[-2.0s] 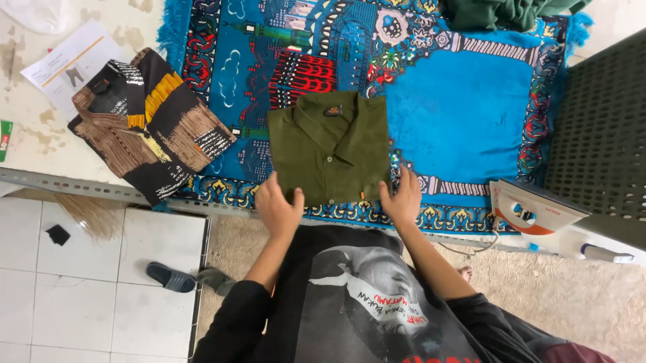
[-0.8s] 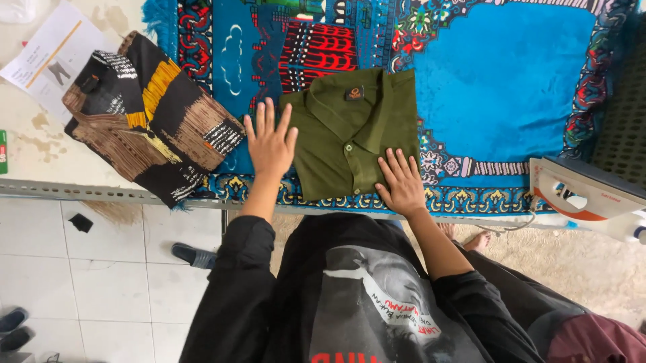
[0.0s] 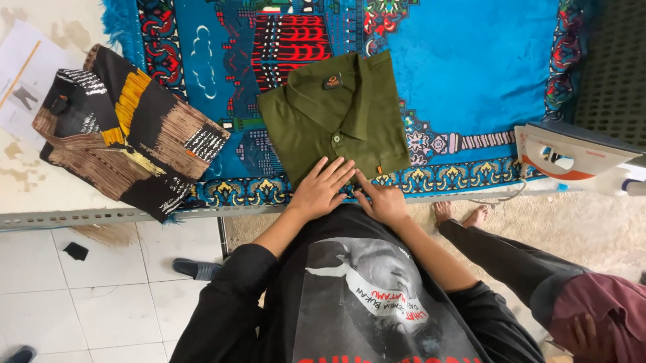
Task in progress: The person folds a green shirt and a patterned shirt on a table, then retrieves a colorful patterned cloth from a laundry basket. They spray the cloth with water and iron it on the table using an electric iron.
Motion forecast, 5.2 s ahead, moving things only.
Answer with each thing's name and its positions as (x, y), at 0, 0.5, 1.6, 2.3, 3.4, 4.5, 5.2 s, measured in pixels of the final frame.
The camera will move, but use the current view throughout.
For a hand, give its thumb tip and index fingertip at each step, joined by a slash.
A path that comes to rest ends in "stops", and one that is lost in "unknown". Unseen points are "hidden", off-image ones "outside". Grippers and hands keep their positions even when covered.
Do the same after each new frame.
olive green collared shirt: (334, 124) (336, 119) (335, 124) (337, 119) (343, 121) (344, 123) (368, 107)
left hand: (349, 195)/(358, 169) (349, 192)/(356, 167) (366, 177)/(370, 148) (373, 158)/(371, 133) (369, 54)/(372, 51) (379, 59)/(376, 55) (370, 117)/(370, 91)
right hand: (356, 195)/(354, 173) (367, 182)/(363, 166) (403, 91)/(400, 66) (406, 137)/(411, 138) (401, 165)/(400, 161) (401, 165)/(400, 162) (402, 159)/(426, 132)

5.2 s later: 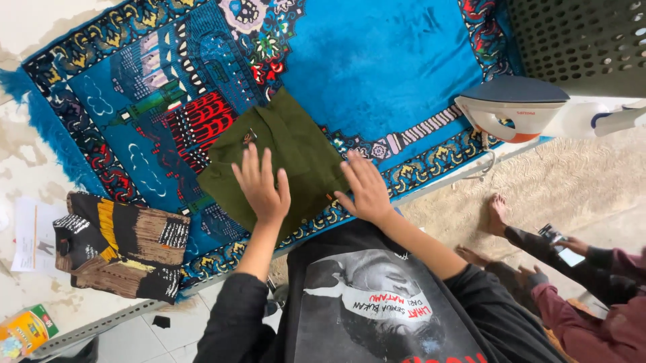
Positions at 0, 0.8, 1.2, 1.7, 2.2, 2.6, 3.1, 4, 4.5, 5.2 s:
olive green collared shirt: (275, 163) (278, 170) (267, 180) (275, 180) (267, 182) (265, 185) (282, 166) (305, 197) (305, 197) (297, 202)
left hand: (281, 170)/(270, 149) (270, 228)/(268, 229) (265, 229)/(246, 217) (254, 181)/(257, 170) (266, 194)/(262, 181) (259, 214)/(244, 200) (276, 224)/(256, 222) (301, 258)/(277, 246) (276, 233)/(256, 229) (254, 214)/(248, 211)
right hand: (332, 191)/(340, 161) (338, 173)/(343, 164) (313, 158)/(300, 151) (280, 158)/(280, 151) (279, 186)/(272, 175) (336, 186)/(334, 177) (347, 166)/(363, 152) (370, 196)/(376, 188) (334, 157)/(341, 137) (318, 155)/(327, 144)

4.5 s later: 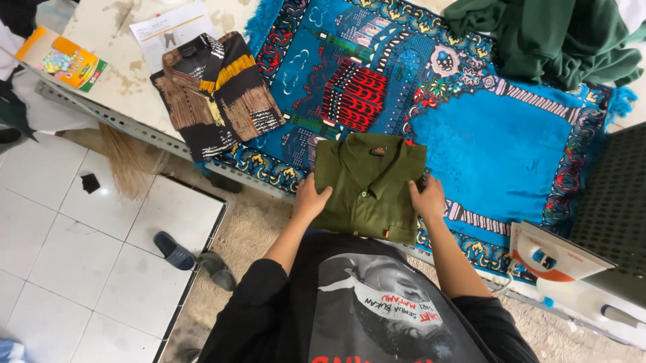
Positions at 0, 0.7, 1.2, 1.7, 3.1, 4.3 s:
olive green collared shirt: (367, 188) (365, 187) (363, 188) (366, 188) (363, 188) (353, 181)
left hand: (332, 188)/(312, 175) (337, 161)/(326, 157) (335, 153)/(323, 148) (330, 151)/(326, 144) (321, 148)/(316, 135) (306, 156)/(300, 137)
right hand: (410, 182)/(424, 177) (409, 169)/(416, 170) (407, 155)/(417, 160) (412, 156)/(424, 147) (419, 162)/(427, 154) (400, 153)/(407, 140)

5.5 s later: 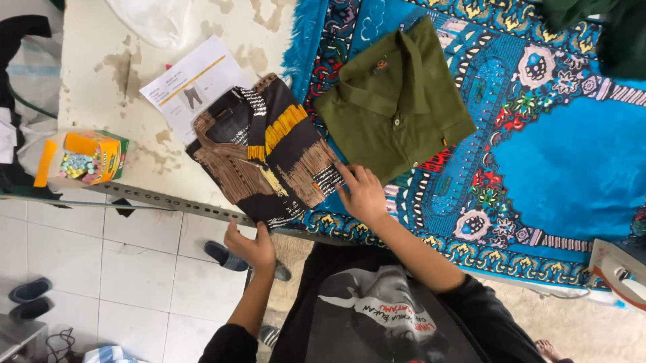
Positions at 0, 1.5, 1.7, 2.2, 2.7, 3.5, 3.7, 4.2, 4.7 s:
brown, black and yellow patterned shirt: (268, 153) (269, 161) (311, 180) (392, 215) (511, 221) (512, 216) (514, 213) (521, 219) (520, 218)
left hand: (258, 223)/(234, 221) (306, 235)/(318, 221) (317, 202)/(326, 188) (352, 218)/(364, 206) (444, 217)/(454, 206) (490, 218)/(499, 208) (485, 217)/(496, 206) (509, 224)/(504, 217) (505, 221)/(495, 214)
right hand: (338, 186)/(337, 164) (298, 187)/(308, 176) (331, 211)/(339, 196) (454, 236)/(460, 223) (561, 270)/(576, 260) (514, 229)/(512, 219) (527, 217)/(527, 210) (530, 230)/(534, 212) (498, 250)/(505, 230)

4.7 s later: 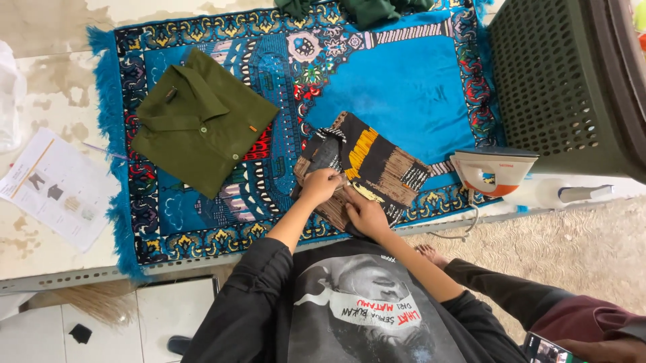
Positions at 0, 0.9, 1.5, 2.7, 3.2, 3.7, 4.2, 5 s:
left hand: (340, 179)/(339, 178) (341, 174)/(344, 174) (343, 170)/(342, 166) (346, 176)/(344, 164) (346, 174)/(343, 164) (347, 173)/(342, 162) (337, 161)/(330, 157) (346, 172)/(333, 154)
right hand: (348, 208)/(345, 187) (359, 174)/(357, 174) (360, 176)/(360, 171) (354, 175)/(351, 173) (369, 173)/(366, 172) (354, 170)/(351, 177) stops

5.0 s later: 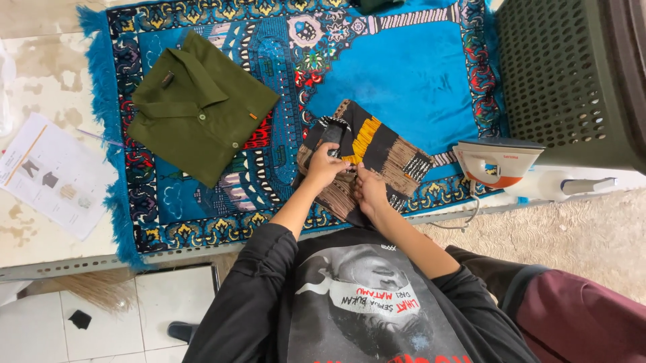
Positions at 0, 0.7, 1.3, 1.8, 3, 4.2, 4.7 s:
left hand: (348, 162)/(335, 144) (347, 166)/(337, 146) (353, 172)/(335, 141) (343, 168)/(343, 164) (344, 166)/(344, 166) (344, 169)/(342, 153) (345, 167)/(347, 160)
right hand: (358, 162)/(356, 172) (354, 163)/(355, 169) (358, 163)/(361, 171) (355, 162)/(361, 172) (356, 164)/(354, 168) stops

